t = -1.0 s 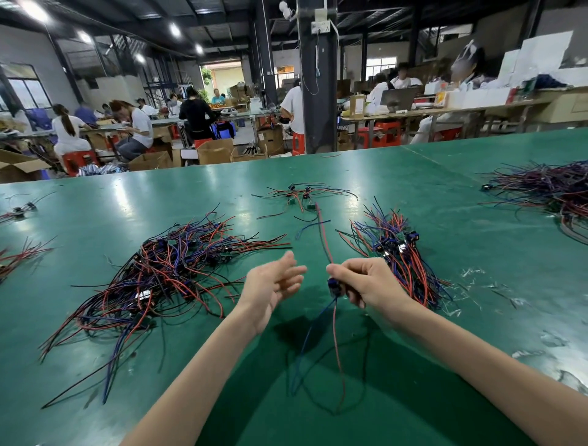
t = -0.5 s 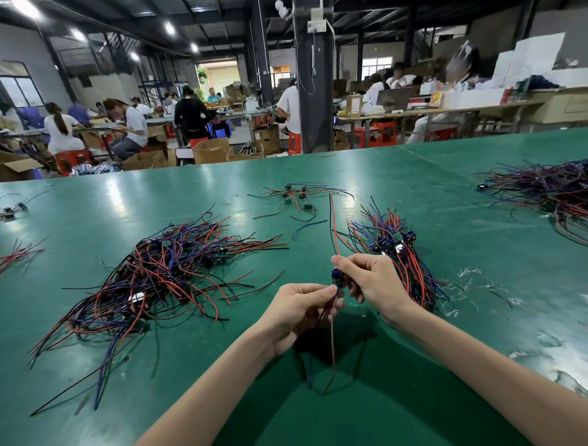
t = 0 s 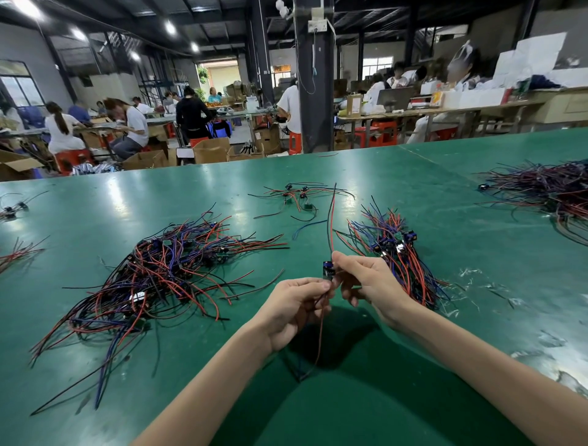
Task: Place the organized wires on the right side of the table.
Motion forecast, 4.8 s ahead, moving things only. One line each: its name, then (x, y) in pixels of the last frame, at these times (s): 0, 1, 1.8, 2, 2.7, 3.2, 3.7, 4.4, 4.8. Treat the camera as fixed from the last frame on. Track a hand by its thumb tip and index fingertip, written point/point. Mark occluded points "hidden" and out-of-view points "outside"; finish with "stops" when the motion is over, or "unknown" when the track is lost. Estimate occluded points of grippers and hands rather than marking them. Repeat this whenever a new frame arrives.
small circuit module with red, blue and black wires: (329, 270) (326, 266) (305, 260) (311, 261) (306, 265) (302, 264) (306, 267) (282, 251) (277, 245)
left hand: (330, 288)/(334, 288) (327, 277)/(328, 277) (311, 265)/(327, 263) (314, 267)/(331, 266) (318, 274)/(326, 279) (315, 274)/(323, 280) (315, 273)/(320, 276) (296, 257)/(300, 260) (291, 251)/(297, 254)
right hand: (332, 255)/(332, 275) (326, 277)/(325, 274) (308, 284)/(312, 292) (311, 284)/(309, 290) (312, 285)/(316, 306) (312, 288)/(318, 309) (313, 280)/(314, 302) (307, 292)/(307, 303) (312, 295)/(308, 303)

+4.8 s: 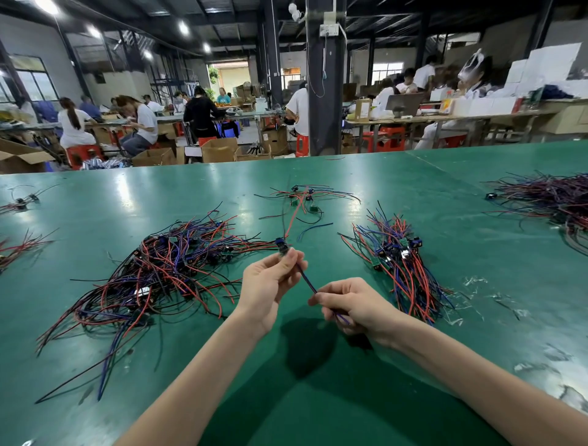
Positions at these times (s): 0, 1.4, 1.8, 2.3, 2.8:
small circuit module with red, blue and black wires: (282, 246) (261, 253) (265, 259) (263, 245) (291, 200)
left hand: (296, 252)/(302, 256) (274, 255)/(277, 258) (276, 258)/(282, 261) (273, 245)/(279, 246) (302, 201)/(308, 204)
right hand: (315, 297)/(311, 305) (325, 300)/(295, 286) (338, 313)/(295, 298) (324, 311)/(319, 292) (293, 316)/(308, 315)

